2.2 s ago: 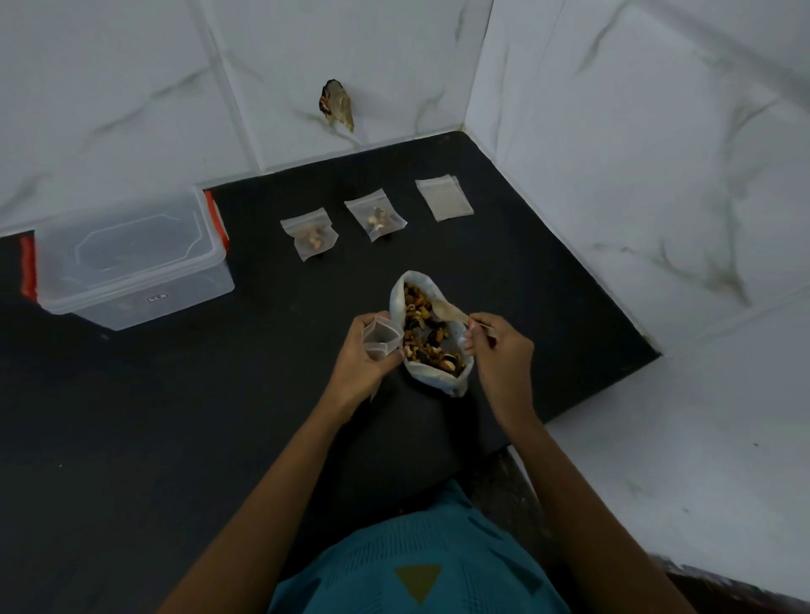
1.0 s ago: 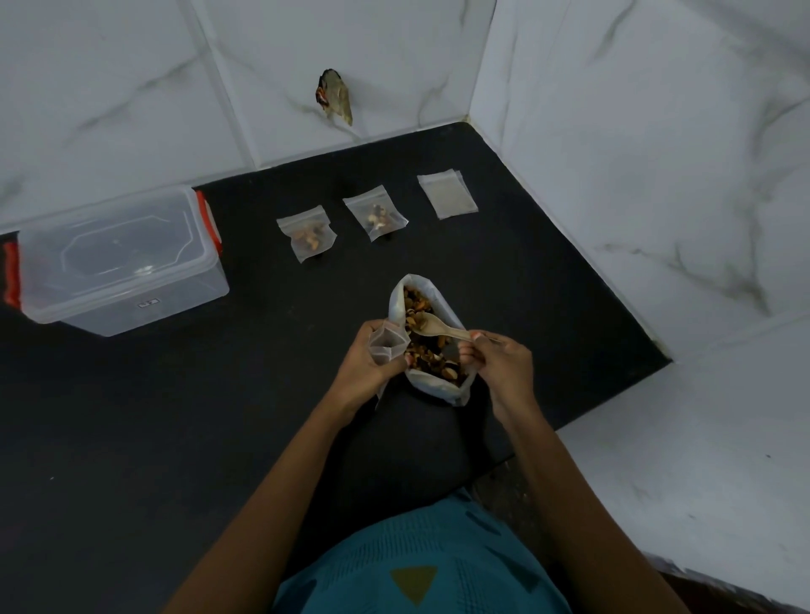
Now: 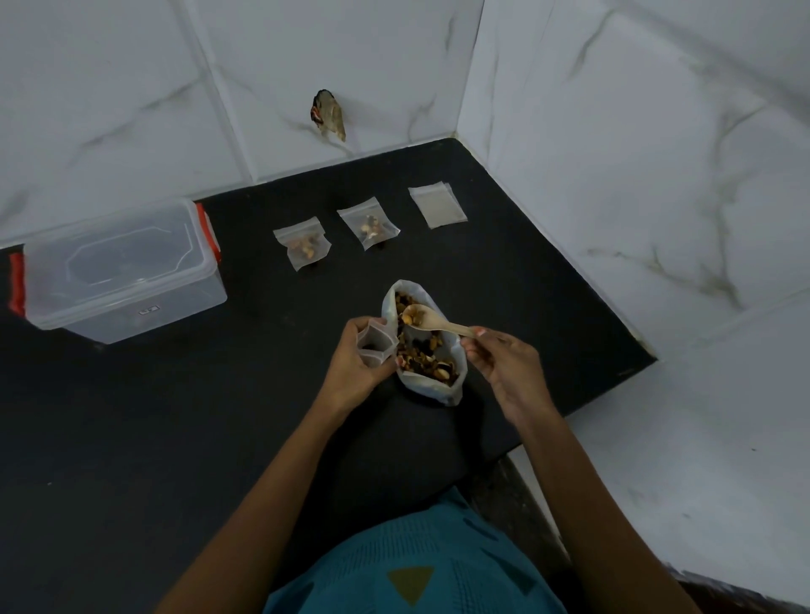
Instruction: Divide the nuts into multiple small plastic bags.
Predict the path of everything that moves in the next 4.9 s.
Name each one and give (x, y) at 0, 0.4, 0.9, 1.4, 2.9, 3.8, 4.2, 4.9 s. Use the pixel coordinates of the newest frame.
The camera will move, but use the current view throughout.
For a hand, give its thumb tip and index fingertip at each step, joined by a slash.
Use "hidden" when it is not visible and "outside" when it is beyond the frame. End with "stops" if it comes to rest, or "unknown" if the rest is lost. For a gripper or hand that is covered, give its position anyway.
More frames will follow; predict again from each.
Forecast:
small wooden spoon: (445, 325) (423, 334) (394, 360) (404, 351) (431, 355) (430, 369) stops
small clear zip bag: (376, 346) (381, 343) (379, 347) (373, 348) (378, 347) (394, 344) (394, 340) (386, 329)
left hand: (402, 356)/(384, 321) (405, 353)/(382, 314) (408, 356)/(383, 314) (402, 357)/(380, 318) (405, 360)/(383, 320) (367, 305)/(375, 304) (378, 310)/(375, 293) (377, 295)/(383, 286)
right hand: (477, 330)/(468, 328) (461, 329)/(448, 327) (413, 366)/(404, 356) (434, 351)/(424, 334) (415, 343)/(412, 330) (408, 321)/(413, 308) (403, 311)/(415, 282) (391, 300)/(409, 271)

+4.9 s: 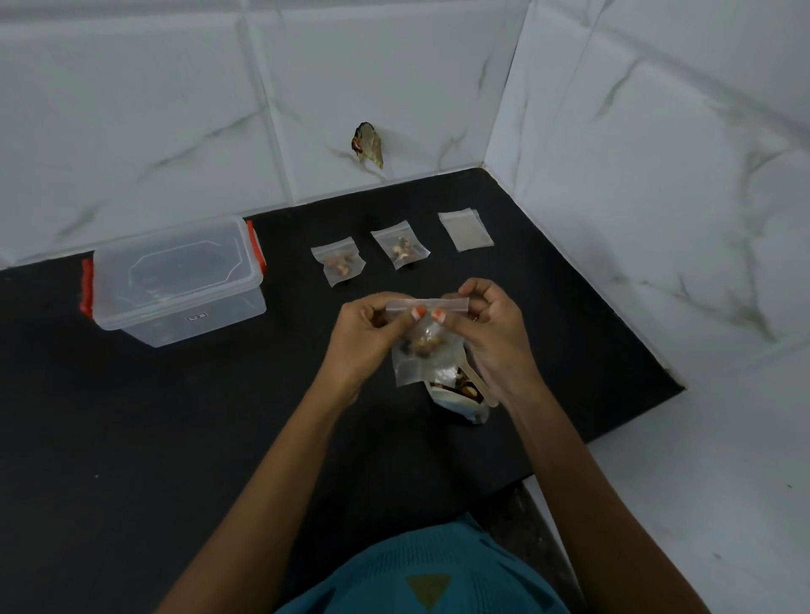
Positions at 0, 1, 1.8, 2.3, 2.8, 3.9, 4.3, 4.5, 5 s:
small clear zip bag: (427, 342) (408, 330) (420, 332) (424, 337) (427, 344) (414, 335) (407, 329) (394, 324) (368, 309)
left hand: (419, 309)/(426, 301) (415, 303)/(414, 293) (412, 302)/(418, 292) (409, 307)/(418, 298) (412, 315)/(421, 300) (402, 305)/(408, 301) (375, 302)/(395, 295) (363, 297)/(379, 292) (345, 293)/(337, 291)
right hand: (432, 314)/(451, 288) (429, 301)/(422, 292) (429, 306)/(422, 300) (431, 308)/(428, 301) (431, 311)/(426, 302) (426, 308)/(424, 298) (425, 291)/(420, 296) (410, 286)/(402, 291) (378, 302)/(375, 284)

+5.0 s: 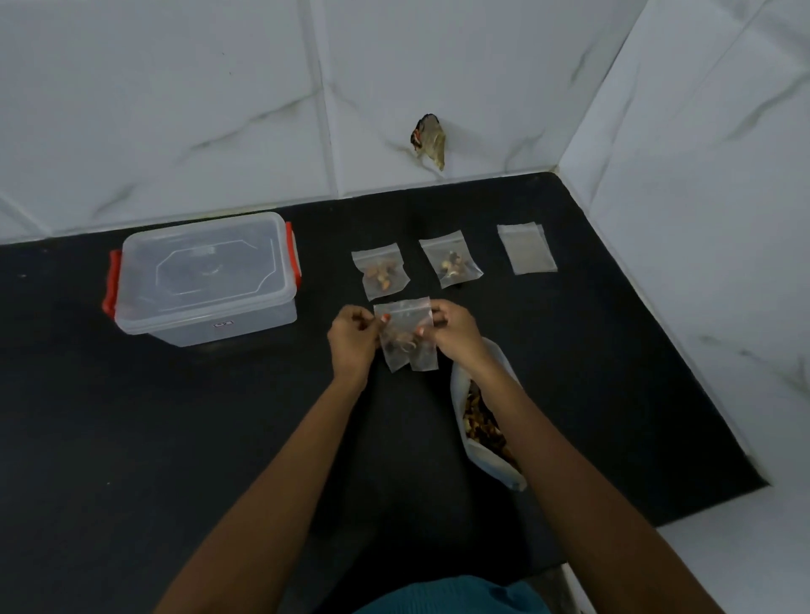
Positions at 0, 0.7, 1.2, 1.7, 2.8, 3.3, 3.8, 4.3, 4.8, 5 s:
small clear zip bag: (526, 248) (526, 248) (526, 248) (521, 247) (532, 259) (478, 376) (429, 459) (444, 449) (439, 435) (447, 441)
left hand: (384, 316)/(375, 314) (385, 313)/(384, 302) (472, 263)/(476, 257) (516, 240)/(497, 240) (512, 250)/(506, 247) (453, 361)/(453, 351) (412, 425)/(414, 399) (429, 436)/(439, 435) (430, 446)/(429, 438) (433, 444)/(428, 429)
right hand: (418, 330)/(418, 307) (425, 312)/(432, 290) (514, 264)/(512, 255) (535, 249)/(542, 241) (548, 256)/(555, 244) (498, 368)/(499, 353) (458, 434)/(452, 422) (431, 446)/(429, 444) (455, 432)/(456, 431) (473, 423)/(473, 423)

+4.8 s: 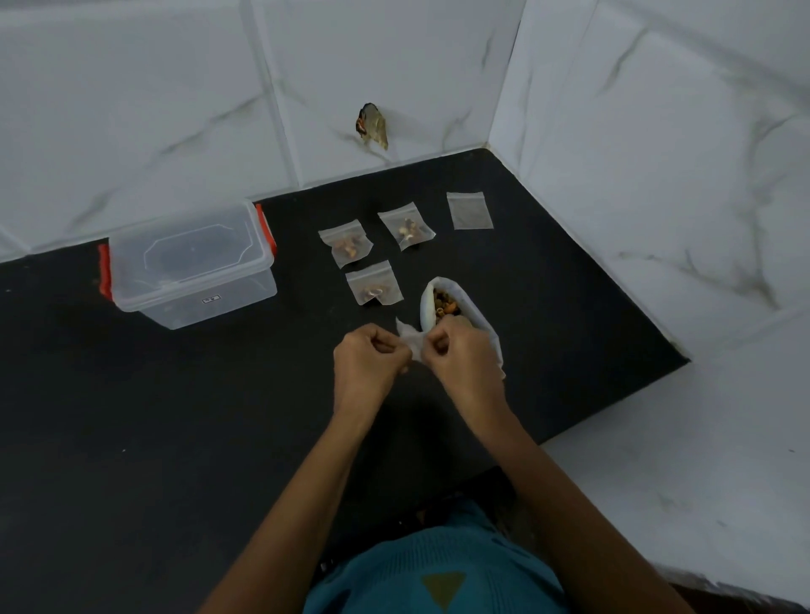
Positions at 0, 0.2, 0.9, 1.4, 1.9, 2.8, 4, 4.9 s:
small wooden spoon: hidden hidden hidden hidden hidden (478, 343) (500, 338) (496, 348)
small clear zip bag: (413, 342) (420, 346) (419, 342) (429, 343) (426, 339) (417, 348) (429, 355) (432, 366)
left hand: (406, 351)/(403, 341) (408, 350)/(402, 336) (457, 379)/(415, 293) (469, 366)/(440, 302) (456, 346)/(436, 307) (441, 355)/(427, 325) (453, 363)/(440, 340) (457, 375)/(450, 350)
right hand: (425, 337)/(426, 338) (439, 329)/(439, 329) (425, 337)/(419, 316) (432, 340)/(410, 325) (431, 338)/(432, 314) (489, 356)/(491, 342) (509, 327)/(501, 327) (515, 341)/(509, 345)

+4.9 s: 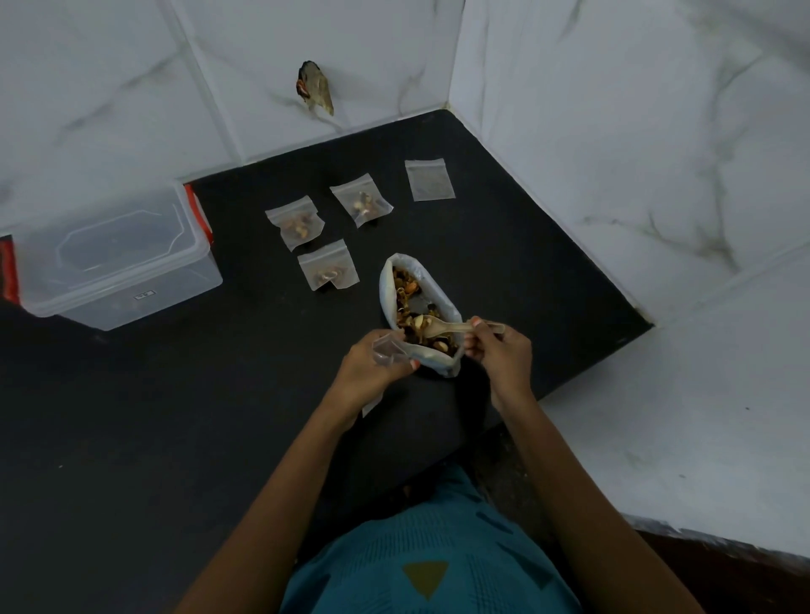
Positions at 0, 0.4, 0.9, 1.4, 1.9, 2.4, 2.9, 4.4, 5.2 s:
small wooden spoon: (456, 328) (459, 322) (457, 303) (411, 317) (431, 305) (442, 324) (436, 328) (458, 320) (426, 302)
small clear zip bag: (387, 353) (391, 351) (380, 324) (388, 319) (378, 322) (374, 333) (380, 338) (378, 334) (391, 313)
left hand: (415, 360)/(408, 334) (418, 362)/(403, 328) (413, 341)/(380, 293) (422, 329)/(393, 289) (413, 333)/(384, 293) (397, 347)/(380, 306) (400, 353)/(389, 319) (407, 350)/(384, 306) (423, 325)/(395, 283)
right hand: (475, 320)/(468, 324) (483, 316)/(476, 319) (488, 297)/(479, 298) (412, 316)/(409, 304) (453, 296)/(444, 294) (453, 318)/(448, 314) (447, 323)/(441, 322) (480, 316)/(474, 317) (443, 292)/(437, 290)

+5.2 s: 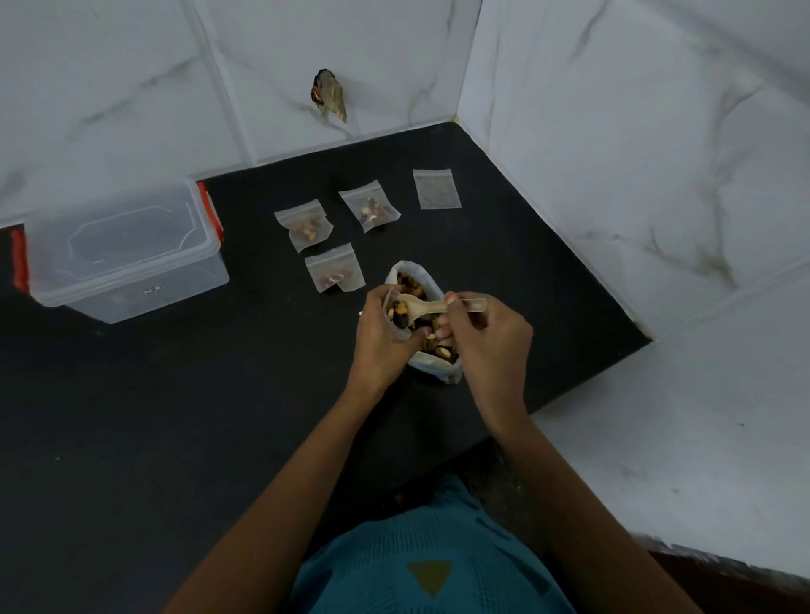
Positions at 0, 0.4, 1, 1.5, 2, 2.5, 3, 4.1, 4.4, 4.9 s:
small wooden spoon: (435, 306) (416, 315) (422, 313) (424, 314) (428, 310) (427, 306) (427, 313) (478, 314) (471, 336) (468, 339)
small clear zip bag: (397, 317) (391, 315) (388, 317) (387, 314) (385, 313) (387, 311) (386, 311) (372, 319) (378, 331) (388, 344)
left hand: (429, 330)/(402, 288) (423, 324)/(397, 289) (420, 326)/(395, 289) (416, 321)/(397, 288) (415, 318)/(394, 284) (415, 318)/(393, 284) (415, 317)/(395, 282) (399, 326)/(377, 291) (404, 341)/(384, 306) (411, 354)/(392, 320)
right hand: (452, 297)/(446, 296) (418, 321)/(416, 308) (435, 326)/(430, 311) (439, 322)/(438, 301) (451, 321)/(444, 303) (455, 324)/(444, 301) (454, 326)/(444, 306) (496, 316)/(488, 309) (480, 336)/(475, 330) (487, 332)/(477, 335)

